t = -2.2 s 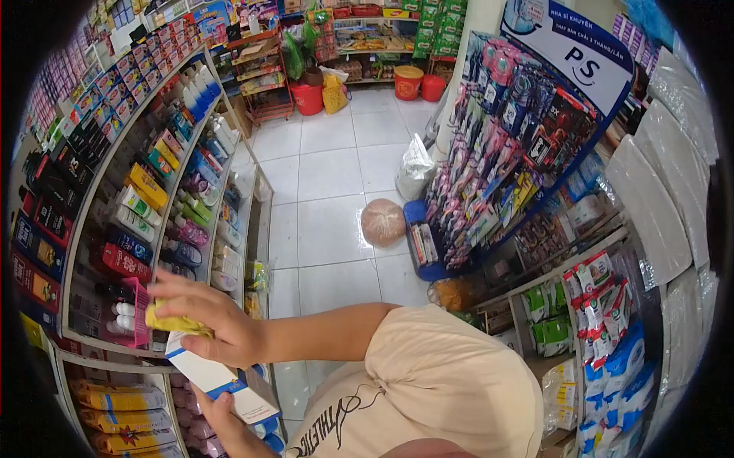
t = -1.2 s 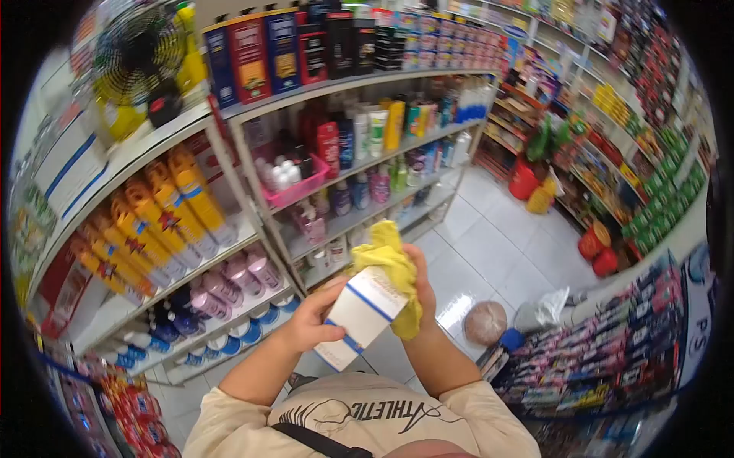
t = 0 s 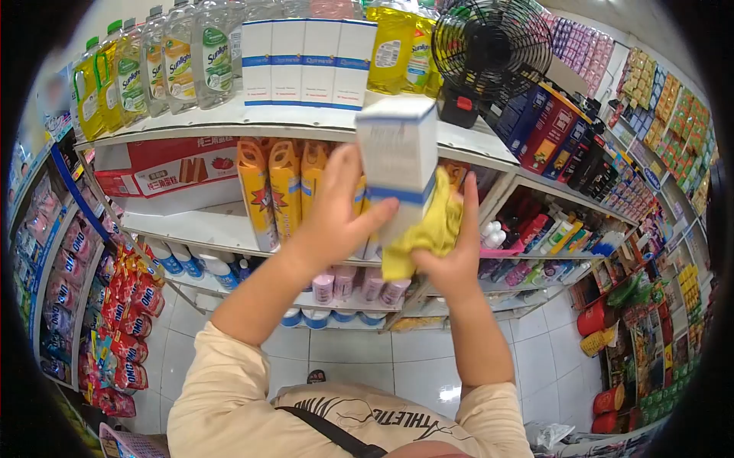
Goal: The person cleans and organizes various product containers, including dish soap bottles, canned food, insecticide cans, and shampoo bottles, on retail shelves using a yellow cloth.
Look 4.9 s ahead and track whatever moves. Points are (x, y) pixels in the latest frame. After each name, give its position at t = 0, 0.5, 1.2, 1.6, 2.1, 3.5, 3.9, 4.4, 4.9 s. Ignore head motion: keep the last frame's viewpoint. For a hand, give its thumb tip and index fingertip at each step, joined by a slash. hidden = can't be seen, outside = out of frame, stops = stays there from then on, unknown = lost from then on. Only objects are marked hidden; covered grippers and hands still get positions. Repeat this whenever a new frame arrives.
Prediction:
yellow cloth: (427, 231) (398, 109) (383, 107) (388, 115) (391, 130) (383, 130) (393, 123) (343, 269) (374, 272)
white box with blue stripe: (398, 169) (405, 63) (396, 67) (394, 70) (393, 70) (382, 75) stops
white box with blue stripe: (257, 62) (257, 62) (257, 62) (257, 62) (257, 62) (252, 58) (198, 127) (298, 208) (326, 266)
left hand: (392, 198)/(368, 141) (328, 123)/(325, 96) (328, 126)/(322, 117) (332, 126)/(319, 121) unknown
right hand: (412, 248)/(461, 174) (392, 115)/(413, 73) (382, 115)/(400, 79) (389, 111)/(398, 99) (387, 110)/(387, 97) (385, 112)/(399, 106) (393, 117)/(414, 97) (327, 264)/(352, 209) (364, 268)/(390, 201)

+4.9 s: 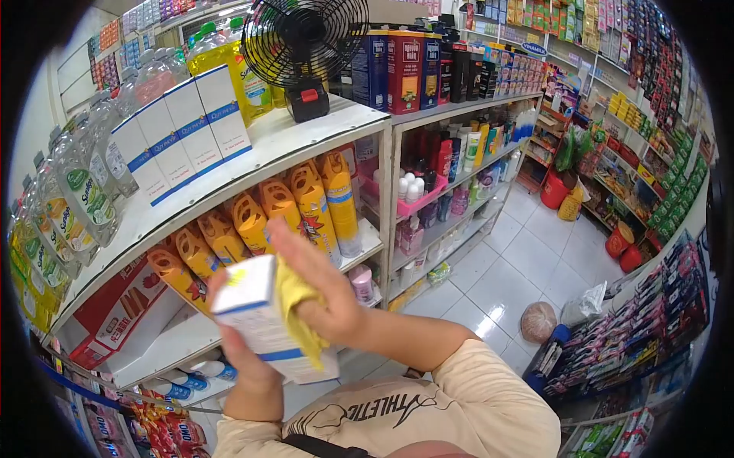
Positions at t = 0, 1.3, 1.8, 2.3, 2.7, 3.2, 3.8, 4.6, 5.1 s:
yellow cloth: (297, 307) (473, 287) (541, 270) (578, 233) (584, 255) (592, 249) (607, 254) (602, 242) (583, 263)
white box with blue stripe: (270, 321) (424, 228) (495, 238) (525, 242) (531, 215) (545, 208) (565, 220) (546, 276) (559, 251)
left hand: (217, 330)/(218, 270) (441, 262)/(431, 236) (517, 261)/(502, 239) (544, 268)/(524, 246) (533, 246)/(536, 230) (557, 244)/(537, 227) (583, 251)/(560, 225) (564, 249)/(544, 234) (578, 258)/(549, 239)
right hand: (289, 307)/(269, 240) (467, 283)/(481, 233) (536, 267)/(540, 224) (572, 227)/(586, 207) (585, 270)/(591, 247) (591, 267)/(602, 245) (601, 267)/(613, 240) (594, 253)/(611, 229) (578, 270)/(586, 245)

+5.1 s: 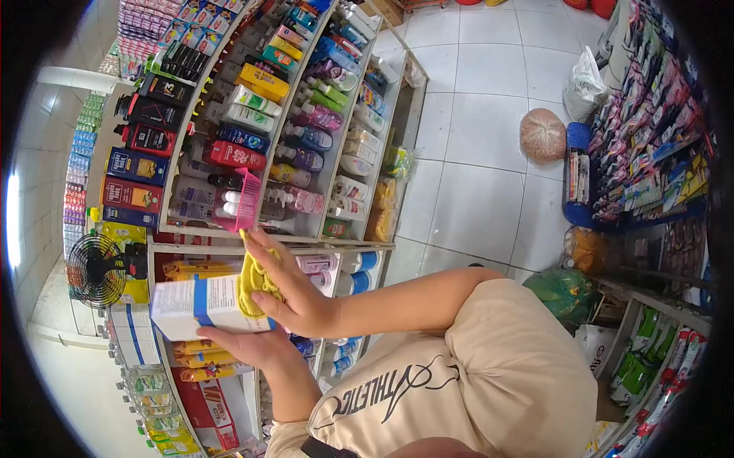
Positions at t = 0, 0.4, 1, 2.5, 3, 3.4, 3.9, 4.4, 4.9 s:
yellow cloth: (255, 282) (236, 267) (223, 333) (154, 317) (150, 301) stops
white box with blue stripe: (209, 306) (195, 324) (270, 367) (170, 399) (143, 385) (147, 368) stops
left hand: (197, 332)/(203, 292) (190, 357)/(189, 312) (222, 341)/(229, 303) (170, 414)/(167, 400) (139, 386)/(136, 388) (142, 371)/(139, 370) (142, 369)/(140, 369) (136, 362)/(122, 369) (138, 370)/(126, 375)
right hand: (258, 295)/(249, 242) (239, 271)/(233, 233) (238, 362)/(192, 339) (149, 311)/(138, 314) (153, 300)/(145, 302) stops

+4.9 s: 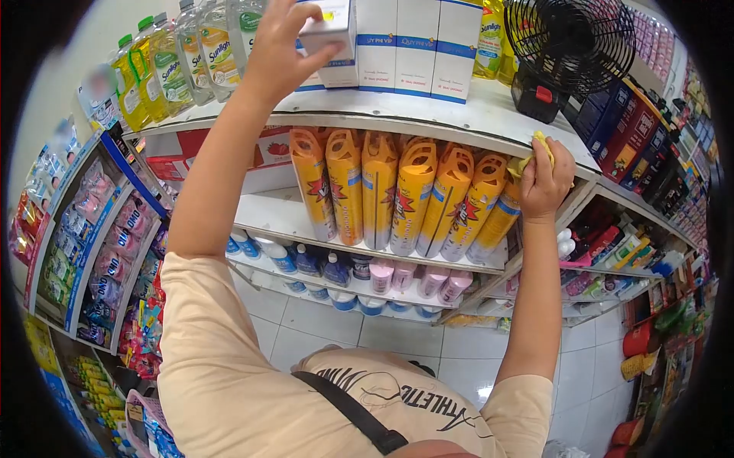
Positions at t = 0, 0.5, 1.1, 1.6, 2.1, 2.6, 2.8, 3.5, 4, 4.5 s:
yellow cloth: (531, 156) (530, 171) (443, 255) (456, 310) (451, 298) (516, 301) (607, 297) (592, 392) (592, 365) (626, 321)
white box with blue stripe: (333, 37) (344, 142) (419, 274) (427, 283) (461, 278) (487, 276) (508, 301) (572, 375) (579, 351) (590, 330)
left hand: (334, 40)/outside (321, 184)/(268, 105) (395, 314)/(412, 293) (392, 324)/(411, 327) (430, 290)/(407, 241) (457, 300)/(443, 258) (511, 339)/(495, 269) (560, 385)/(568, 382) (564, 386)/(567, 362) (579, 374)/(596, 333)
right hand: (534, 160)/(536, 140) (542, 163)/(556, 145) (457, 265)/(450, 247) (436, 312)/(431, 284) (428, 335)/(428, 322) (484, 326)/(486, 318) (591, 320)/(607, 308) (570, 404)/(580, 398) (584, 383)/(592, 376) (628, 335)/(635, 320)

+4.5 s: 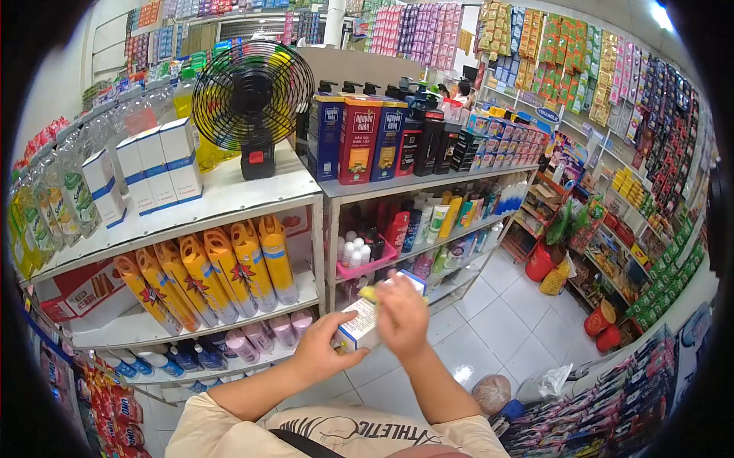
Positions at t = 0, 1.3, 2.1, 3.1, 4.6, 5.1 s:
yellow cloth: (372, 294) (398, 332) (383, 346) (377, 352) (375, 353) (365, 366)
white box with blue stripe: (376, 311) (352, 289) (361, 307) (365, 320) (346, 318) (343, 342)
left hand: (365, 352)/(354, 315) (327, 304)/(348, 285) (357, 316)/(360, 291) (349, 327)/(354, 291) (343, 337)/(337, 298) (316, 340)/(327, 319)
right hand: (388, 303)/(381, 289) (373, 341)/(391, 319) (369, 355)/(376, 329) (392, 334)/(386, 295) (369, 347)/(376, 316) (362, 350)/(370, 319)

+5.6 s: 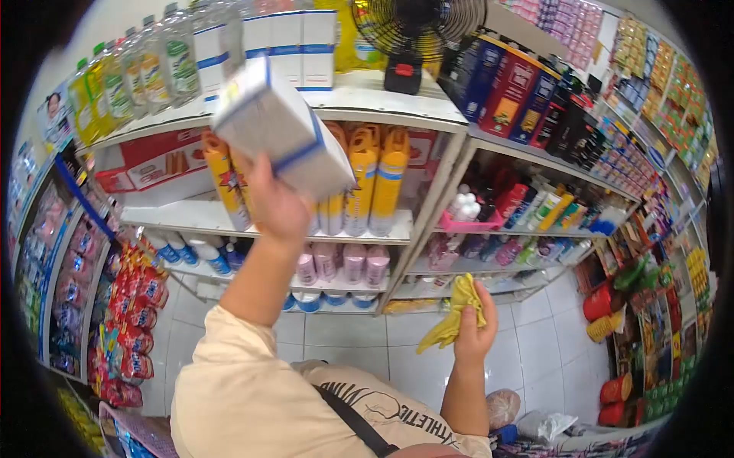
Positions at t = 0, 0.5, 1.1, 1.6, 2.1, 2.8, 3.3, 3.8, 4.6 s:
yellow cloth: (456, 310) (441, 318) (439, 323) (429, 322) (416, 320) (379, 305) (365, 297) (356, 294) (364, 299)
white box with blue stripe: (283, 132) (225, 59) (220, 58) (225, 58) (232, 59) stops
left hand: (255, 153)/(247, 120) (241, 51)/(201, 47) (240, 51)/(205, 44) (241, 51)/(209, 45) (243, 61)/(215, 42) (217, 55)/(196, 44) (209, 61)/(191, 45) (207, 63)/(191, 51) (184, 76)/(158, 69)
right hand: (466, 308)/(473, 284) (451, 311)/(458, 287) (449, 313)/(455, 293) (434, 312)/(441, 290) (423, 310)/(427, 288) (384, 292)/(390, 273) (367, 283)/(374, 264) (357, 282)/(362, 263) (367, 286)/(370, 268)

